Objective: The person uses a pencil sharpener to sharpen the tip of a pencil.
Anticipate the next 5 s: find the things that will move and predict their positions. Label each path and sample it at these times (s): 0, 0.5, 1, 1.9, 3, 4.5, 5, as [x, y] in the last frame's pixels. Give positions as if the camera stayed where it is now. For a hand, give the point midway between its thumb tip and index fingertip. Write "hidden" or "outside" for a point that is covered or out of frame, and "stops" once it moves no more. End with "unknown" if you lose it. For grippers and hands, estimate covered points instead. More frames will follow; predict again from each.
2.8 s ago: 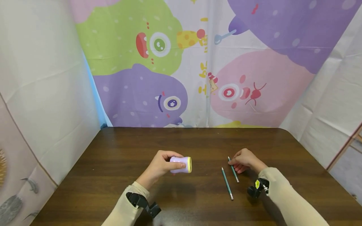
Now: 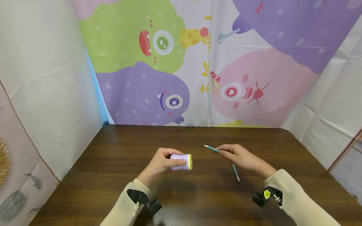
green pencil with eraser: [221, 153] [216, 160] [211, 166] stops
right hand: [213, 151] [210, 159] [200, 164] [200, 161] [196, 164] [197, 161] [198, 164]

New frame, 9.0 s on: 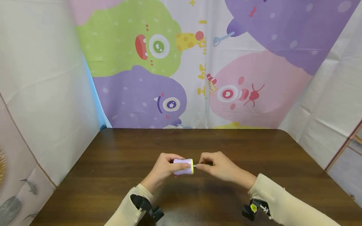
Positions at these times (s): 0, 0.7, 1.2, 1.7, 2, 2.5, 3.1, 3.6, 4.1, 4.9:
purple and yellow pencil sharpener: [183, 166] [184, 168] [185, 170] [186, 171] [185, 171] [185, 169] [184, 168] [187, 173] [184, 169] [184, 170]
green pencil with eraser: [207, 166] [208, 166] [209, 170] [209, 174] [209, 173] [208, 169] [207, 169] [210, 176] [208, 169] [208, 170]

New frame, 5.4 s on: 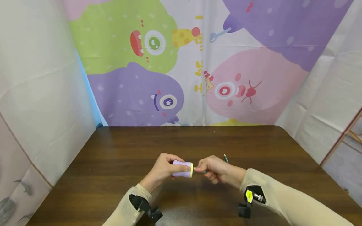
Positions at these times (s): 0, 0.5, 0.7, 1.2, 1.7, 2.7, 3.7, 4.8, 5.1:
green pencil with eraser: [206, 171] [204, 166] [203, 165] [204, 164] [204, 168] [204, 164] [205, 170] [203, 164] [202, 165]

